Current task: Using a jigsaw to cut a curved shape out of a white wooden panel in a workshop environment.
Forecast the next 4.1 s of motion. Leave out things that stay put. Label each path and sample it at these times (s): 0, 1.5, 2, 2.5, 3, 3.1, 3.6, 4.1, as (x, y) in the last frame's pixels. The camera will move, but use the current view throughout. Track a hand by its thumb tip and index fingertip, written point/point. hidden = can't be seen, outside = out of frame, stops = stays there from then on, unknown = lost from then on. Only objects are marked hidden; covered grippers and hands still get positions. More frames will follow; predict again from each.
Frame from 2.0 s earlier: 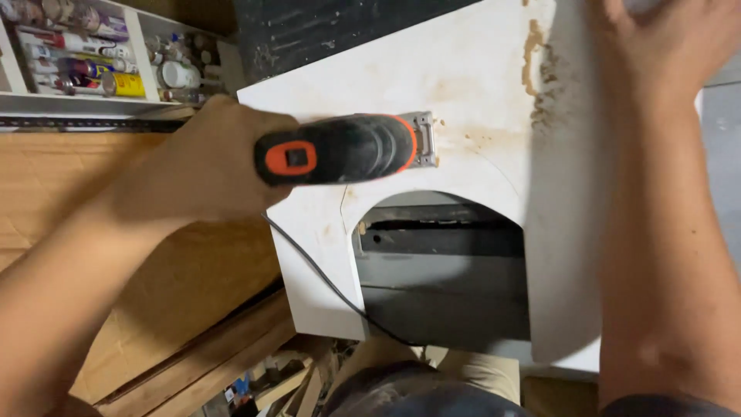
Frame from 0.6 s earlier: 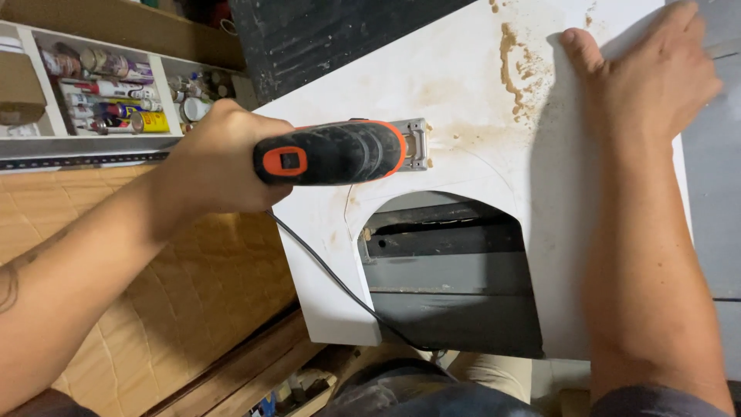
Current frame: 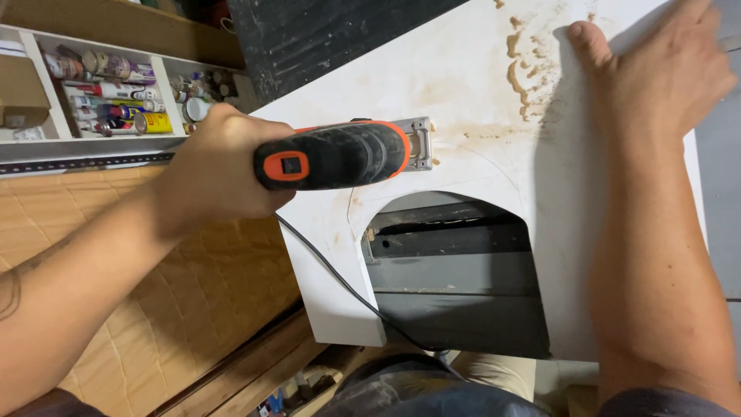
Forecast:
left hand: (278, 185)/(265, 182) (281, 177)/(272, 176) (284, 176)/(273, 172) (287, 168)/(269, 170) (282, 168)/(270, 166) (283, 167)/(269, 167) (286, 170)/(273, 166) (283, 165)/(274, 162)
right hand: (576, 26)/(679, 20) (570, 27)/(677, 17) (569, 26)/(676, 25) (568, 27)/(669, 20) (567, 28)/(661, 26) (571, 27)/(660, 19) (568, 30)/(659, 27) (568, 29)/(658, 28)

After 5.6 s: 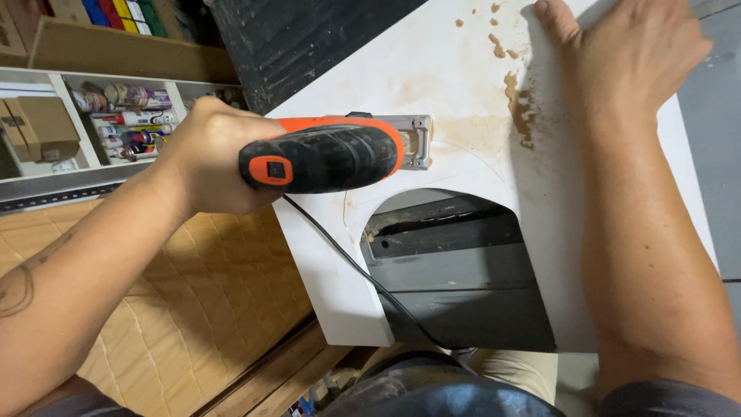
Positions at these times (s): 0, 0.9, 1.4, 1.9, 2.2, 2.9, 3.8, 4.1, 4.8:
black and orange jigsaw: (329, 154) (331, 153) (335, 151) (336, 151) (338, 151) (339, 151) (342, 151) stops
left hand: (266, 174)/(256, 170) (273, 174)/(257, 171) (275, 173)/(258, 168) (280, 172)/(264, 169) (279, 171)/(264, 168) (282, 171)/(265, 168) (284, 171)/(267, 168) (282, 168)/(268, 166) (284, 164)/(265, 163)
right hand: (542, 1)/(625, 7) (543, 6)/outside (541, 2)/outside (544, 3)/outside (541, 3)/outside (544, 3)/outside (540, 0)/(624, 1) stops

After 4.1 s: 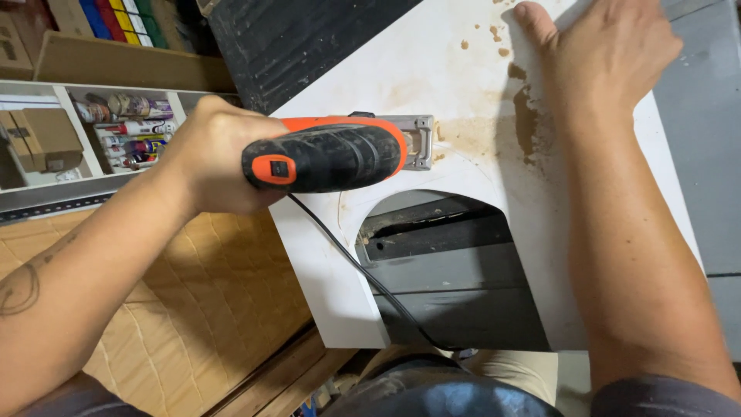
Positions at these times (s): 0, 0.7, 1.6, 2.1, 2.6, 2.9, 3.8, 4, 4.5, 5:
black and orange jigsaw: (331, 153) (334, 152) (335, 151) (335, 151) (336, 150) (337, 149) (339, 151) (338, 158) (254, 241) outside
left hand: (272, 171)/(258, 169) (274, 167)/(255, 166) (273, 162)/(253, 163) (268, 160)/(255, 159) (268, 159)/(253, 158) (267, 156)/(252, 156) (265, 168)/(255, 167) (268, 180)/(255, 183) (207, 289)/(182, 293) outside
right hand: (521, 10)/(603, 3) (520, 6)/(604, 1) (517, 3)/(601, 5) (519, 1)/(594, 16) (521, 1)/(594, 16) outside/(596, 12) (524, 3)/outside (525, 4)/outside outside (640, 163)/(688, 123)

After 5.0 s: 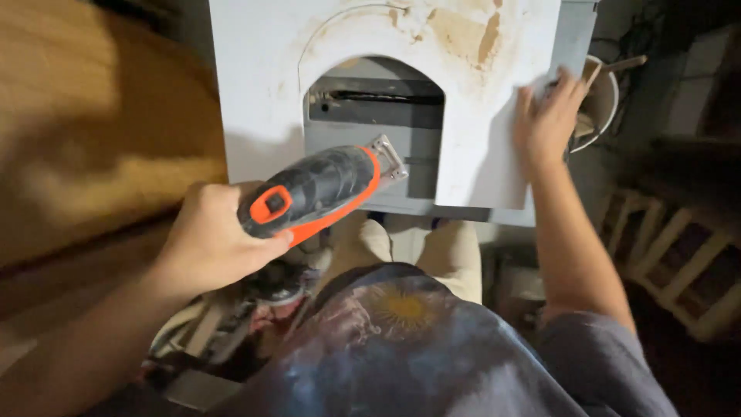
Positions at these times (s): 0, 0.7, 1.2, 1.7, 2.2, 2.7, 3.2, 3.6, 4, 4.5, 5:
black and orange jigsaw: (318, 191) (427, 214) (443, 170) (463, 101) (452, 112) (460, 103) (458, 102) (460, 97) (459, 95) stops
left hand: (281, 234)/(260, 232) (429, 236)/(413, 245) (444, 190)/(430, 204) (476, 130)/(457, 159) (462, 166)/(450, 168) (466, 159)/(459, 160) (465, 156)/(456, 159) (466, 151)/(457, 153) (467, 148)/(455, 150) (466, 147)/(454, 147) (464, 139)/(456, 139)
right hand: (527, 87)/(558, 69) (508, 107)/(539, 85) (526, 45)/(555, 6) outside outside outside outside outside outside outside outside

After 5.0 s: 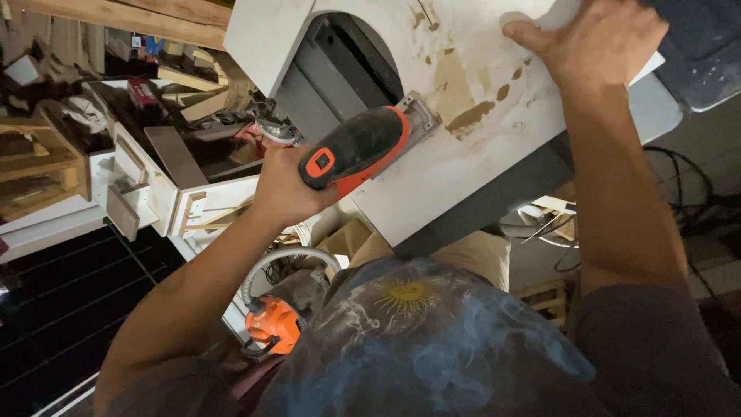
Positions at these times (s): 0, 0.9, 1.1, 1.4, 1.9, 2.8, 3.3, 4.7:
right hand: (506, 23)/(602, 11) (506, 24)/(600, 11) (504, 24)/(598, 14) (507, 26)/(602, 2) (503, 27)/(601, 12) (502, 29)/(596, 13) (499, 28)/(596, 28) (500, 25)/(599, 11)

